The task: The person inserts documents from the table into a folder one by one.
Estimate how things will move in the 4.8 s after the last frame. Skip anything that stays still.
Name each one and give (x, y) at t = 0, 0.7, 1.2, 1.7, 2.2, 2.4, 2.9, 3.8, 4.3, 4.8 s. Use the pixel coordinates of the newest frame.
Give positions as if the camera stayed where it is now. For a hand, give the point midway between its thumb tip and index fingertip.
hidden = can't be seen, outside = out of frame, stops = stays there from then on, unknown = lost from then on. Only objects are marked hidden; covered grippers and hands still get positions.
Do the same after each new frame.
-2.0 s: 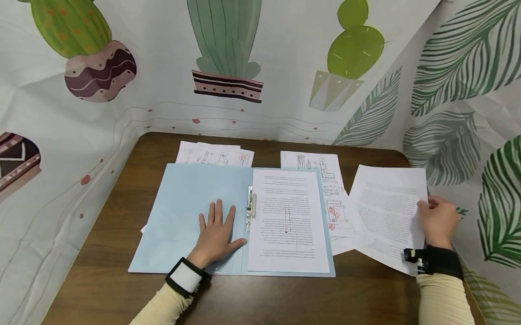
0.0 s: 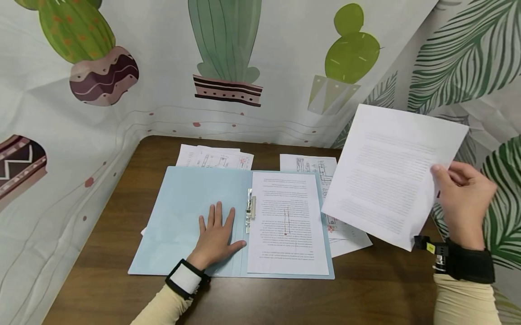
white sheet with full-page text: (392, 175) (338, 195) (316, 208) (301, 214) (290, 219) (288, 219) stops
right hand: (432, 166) (371, 178) (343, 187) (325, 193) (316, 195) (314, 195) (311, 195) stops

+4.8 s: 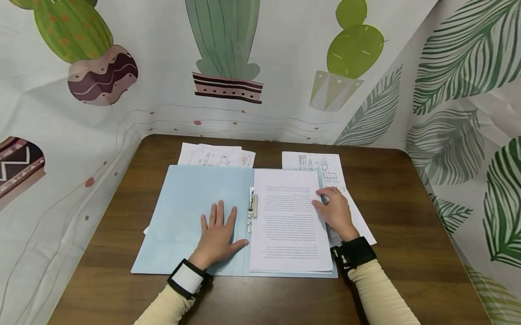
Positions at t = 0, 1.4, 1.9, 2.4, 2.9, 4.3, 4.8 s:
diagram sheet with red stamps: (330, 180) (330, 180) (330, 180) (330, 180) (330, 180) (331, 205) (332, 205)
right hand: (312, 196) (313, 193) (330, 182) (333, 183) (330, 186) (332, 183) (338, 183)

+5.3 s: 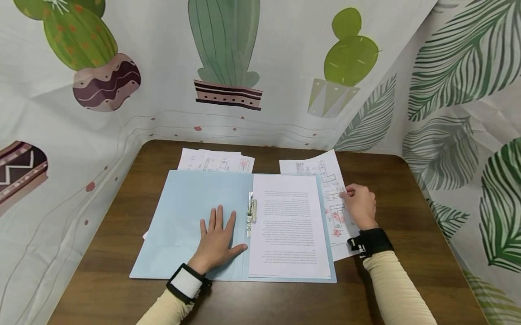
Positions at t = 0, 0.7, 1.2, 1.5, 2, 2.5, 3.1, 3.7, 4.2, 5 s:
diagram sheet with red stamps: (331, 204) (348, 186) (369, 173) (378, 168) (364, 176) (331, 198) (308, 214) (297, 218) (291, 218) (287, 218)
right hand: (340, 191) (377, 176) (402, 168) (413, 166) (394, 179) (358, 194) (331, 209) (318, 213) (314, 215) (313, 214)

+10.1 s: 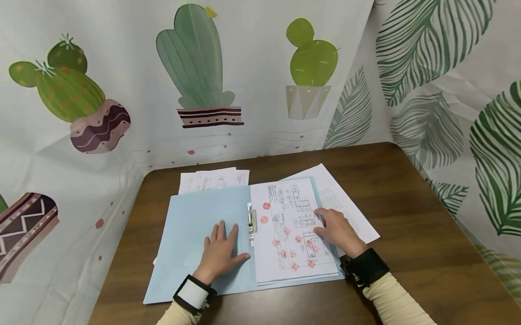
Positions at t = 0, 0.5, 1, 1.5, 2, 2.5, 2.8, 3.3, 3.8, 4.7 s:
white sheet with shorter text block: (330, 199) (330, 199) (330, 199) (330, 199) (330, 199) (330, 199) (330, 199) (324, 211) (326, 210) (343, 197)
right hand: (310, 221) (311, 221) (316, 209) (325, 194) (329, 194) (330, 195) (330, 195) (336, 193) (344, 195) (373, 183)

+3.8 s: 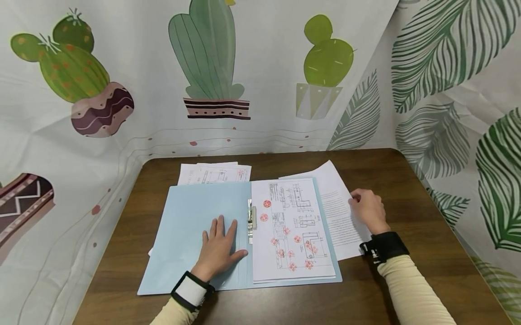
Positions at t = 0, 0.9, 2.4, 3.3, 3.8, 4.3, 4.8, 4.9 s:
white sheet with shorter text block: (333, 213) (352, 202) (360, 182) (314, 204) (298, 215) (288, 224) stops
right hand: (347, 198) (377, 188) (400, 175) (349, 192) (332, 202) (324, 209) (320, 213) (319, 213)

